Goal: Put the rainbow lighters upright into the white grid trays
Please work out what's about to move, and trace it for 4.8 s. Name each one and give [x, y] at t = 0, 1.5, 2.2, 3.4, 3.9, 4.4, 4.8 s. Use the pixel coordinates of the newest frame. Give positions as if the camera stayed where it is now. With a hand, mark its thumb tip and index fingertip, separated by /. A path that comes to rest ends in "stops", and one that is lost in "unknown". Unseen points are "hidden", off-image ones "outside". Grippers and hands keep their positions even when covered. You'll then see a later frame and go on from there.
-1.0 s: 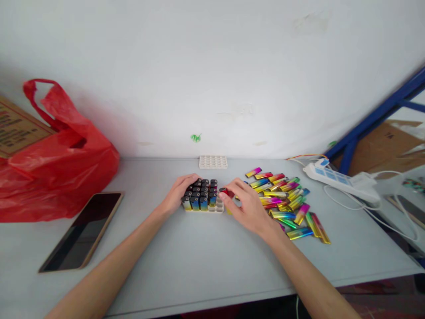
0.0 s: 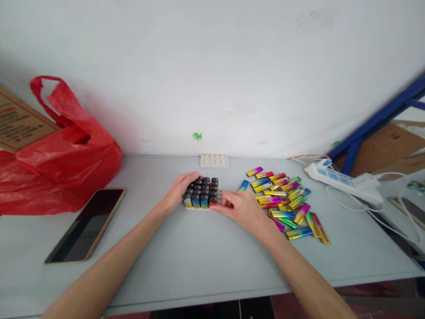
blue and gold lighter: [243, 186] [244, 182] [238, 191] [225, 185] [221, 186] stops
right hand: [212, 204]/[225, 209] [240, 172]/[235, 177] [235, 178]/[238, 198] [227, 181]/[228, 178] [220, 187]/[219, 182] [219, 189]/[216, 184] [246, 178]/[240, 168]

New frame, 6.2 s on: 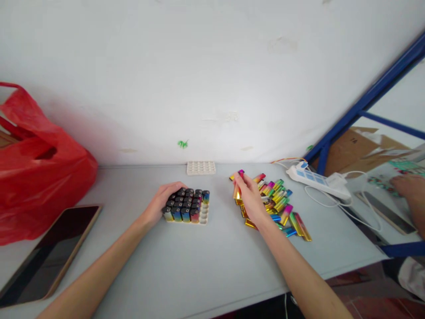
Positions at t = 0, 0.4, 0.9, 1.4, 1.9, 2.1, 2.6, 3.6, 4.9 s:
red and gold lighter: [237, 189] [231, 187] [226, 196] [226, 198] [216, 207] [209, 202] [209, 203] [205, 201] [205, 201]
magenta and gold lighter: [237, 174] [237, 174] [237, 174] [237, 174] [237, 174] [237, 174] [237, 174] [220, 193] [223, 201]
right hand: [234, 174]/[232, 182] [222, 183]/[227, 197] [215, 193]/[223, 206] [214, 193]/[221, 204] [211, 199]/[214, 205] [209, 202]/[208, 202] [207, 205]/[205, 203] [219, 193]/[223, 197] [221, 192]/[224, 208]

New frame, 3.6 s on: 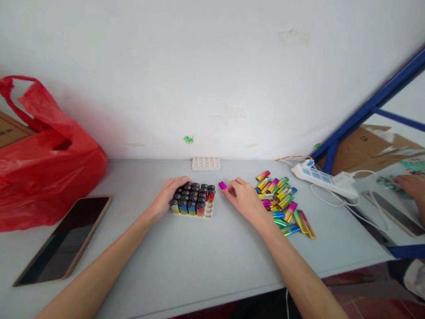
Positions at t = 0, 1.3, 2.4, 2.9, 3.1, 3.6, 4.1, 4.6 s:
magenta and gold lighter: [224, 188] [228, 195] [224, 189] [215, 200] [212, 202] stops
silver and gold lighter: hidden hidden hidden hidden hidden hidden [273, 196] [246, 165]
right hand: [224, 189]/[228, 193] [226, 187]/[229, 202] [221, 187]/[219, 189] [213, 201]/[215, 200] [209, 205]/[216, 207] [225, 192]/[230, 200] [268, 199]/[265, 196] [244, 159]/[244, 161]

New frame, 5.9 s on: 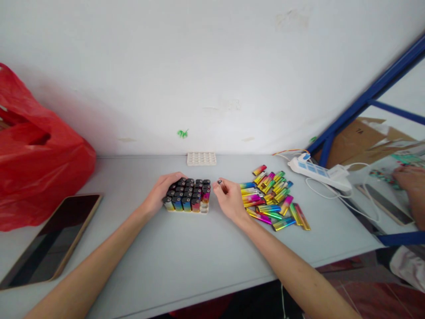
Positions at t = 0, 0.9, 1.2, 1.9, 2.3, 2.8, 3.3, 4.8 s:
silver and gold lighter: [222, 186] [207, 198] [207, 200] [204, 200] stops
blue and gold lighter: hidden hidden hidden hidden [248, 185] [237, 172] [229, 183] [224, 185]
right hand: [212, 183]/[222, 195] [205, 199]/[204, 195] [206, 201]/[205, 197] [201, 205]/[201, 196] [244, 182]/[239, 177] [238, 178]/[235, 174] [223, 172]/[224, 182] [214, 182]/[217, 188]

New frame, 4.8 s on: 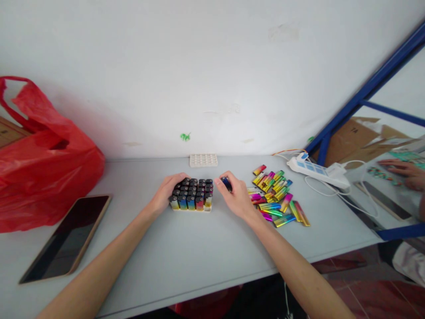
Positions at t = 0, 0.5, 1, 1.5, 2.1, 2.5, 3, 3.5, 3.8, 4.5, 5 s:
white grid tray: [192, 203] [192, 203] [192, 204] [192, 203] [190, 203] [193, 193] [214, 171] stops
white grid tray: [203, 160] [203, 160] [203, 160] [203, 160] [208, 162] [233, 169] [213, 210] [216, 209] [219, 208] [220, 204] [219, 203]
red and gold lighter: [199, 204] [199, 204] [199, 204] [199, 204] [199, 204] [201, 195] [222, 171] [222, 172] [222, 172] hidden hidden
blue and gold lighter: [226, 183] [216, 195] [209, 203] [207, 205] [207, 205] [209, 196] [228, 171] stops
magenta and gold lighter: hidden hidden hidden hidden hidden hidden hidden hidden [257, 195] [225, 170] [227, 180]
left hand: [187, 175]/[191, 185] [187, 175]/[192, 186] [187, 175]/[193, 185] [188, 175]/[192, 184] [185, 216]/[195, 173] [191, 199]/[190, 164] [214, 177]/[205, 151] [196, 226]/[198, 193] [205, 224]/[205, 202] [207, 220]/[206, 201] [208, 220]/[206, 197]
right hand: [216, 181]/[219, 186] [209, 199]/[207, 195] [207, 203]/[208, 200] [216, 184]/[214, 182] [213, 171]/[213, 164] [239, 187]/[238, 177] [225, 223]/[222, 215] [253, 193]/[249, 190] [255, 198]/[253, 195] [221, 161]/[219, 167] [218, 178]/[225, 191]

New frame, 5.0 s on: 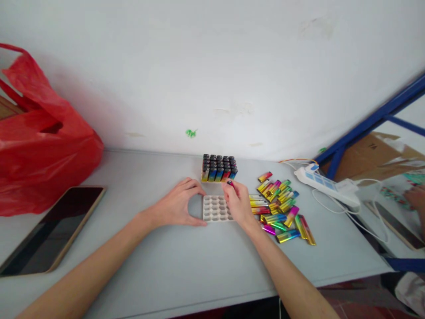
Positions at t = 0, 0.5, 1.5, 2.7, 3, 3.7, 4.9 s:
magenta and gold lighter: [231, 184] [232, 184] [210, 191] [206, 190] stops
magenta and gold lighter: hidden hidden hidden [271, 209] [234, 171] [228, 189] [214, 193]
left hand: [206, 226]/[206, 199] [206, 225]/[205, 201] [206, 223]/[201, 203] [207, 222]/[199, 203] stops
right hand: [222, 182]/[228, 197] [223, 180]/[228, 194] [205, 193]/[208, 193] [280, 196]/[268, 193] [227, 165]/[227, 178] [217, 184]/[225, 197] [209, 195]/[209, 195]

